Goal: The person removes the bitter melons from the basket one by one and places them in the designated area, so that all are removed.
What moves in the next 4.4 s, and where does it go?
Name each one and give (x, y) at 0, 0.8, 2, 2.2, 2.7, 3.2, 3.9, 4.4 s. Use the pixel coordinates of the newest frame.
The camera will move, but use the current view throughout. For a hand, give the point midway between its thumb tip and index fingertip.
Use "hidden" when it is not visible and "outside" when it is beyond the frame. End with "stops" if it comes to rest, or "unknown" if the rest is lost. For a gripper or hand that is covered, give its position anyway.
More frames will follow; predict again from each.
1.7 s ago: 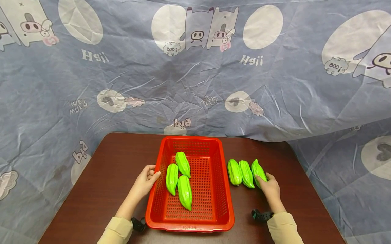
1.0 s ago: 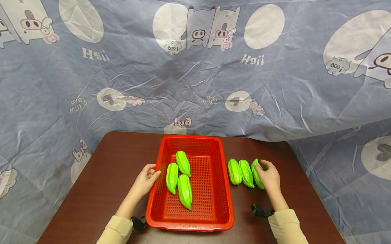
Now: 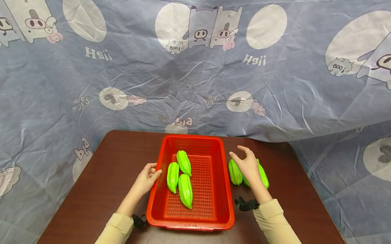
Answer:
right hand: (239, 150) (214, 152) (196, 158) (195, 159) (192, 161) (190, 164) stops

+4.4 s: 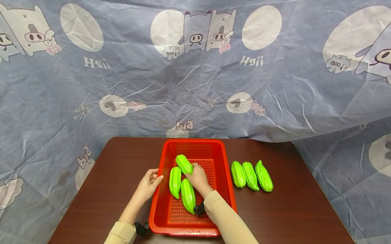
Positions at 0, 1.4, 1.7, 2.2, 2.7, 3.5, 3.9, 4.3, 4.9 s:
green bitter melon: (185, 165) (186, 154) (190, 152) (202, 147) (220, 150) (244, 165) (247, 173) (249, 187) (247, 199)
right hand: (193, 170) (194, 160) (198, 158) (211, 153) (229, 156) (254, 171) (256, 180) (259, 195) (256, 207)

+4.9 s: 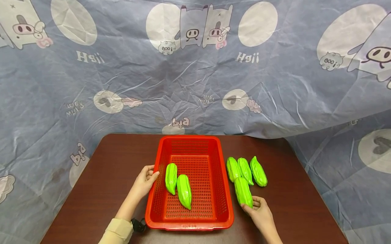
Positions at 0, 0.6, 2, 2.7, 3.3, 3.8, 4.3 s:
right hand: (251, 202) (250, 207) (253, 197) (245, 174) (227, 159) (209, 155) (190, 165)

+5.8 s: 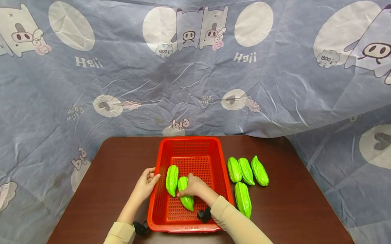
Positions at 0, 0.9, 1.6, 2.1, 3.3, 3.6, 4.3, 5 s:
green bitter melon: (186, 193) (185, 185) (192, 170) (213, 165) (251, 183) (253, 191) (257, 200) (256, 205)
right hand: (188, 187) (188, 179) (197, 162) (220, 157) (258, 174) (259, 182) (263, 190) (262, 196)

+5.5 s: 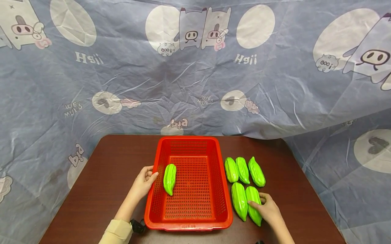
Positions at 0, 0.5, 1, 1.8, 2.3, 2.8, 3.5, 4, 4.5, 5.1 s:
right hand: (258, 197) (257, 197) (259, 194) (257, 173) (240, 162) (216, 158) (194, 158) (183, 162) (178, 167) (174, 173)

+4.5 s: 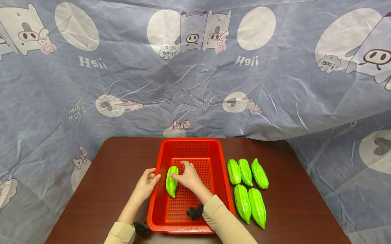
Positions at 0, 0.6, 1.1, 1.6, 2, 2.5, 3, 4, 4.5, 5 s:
green bitter melon: (172, 181) (172, 181) (172, 181) (174, 181) (176, 180) (177, 178) (177, 171) (193, 162) (210, 164) (229, 169)
right hand: (180, 169) (177, 174) (175, 176) (177, 178) (179, 177) (180, 174) (181, 167) (197, 158) (214, 159) (234, 164)

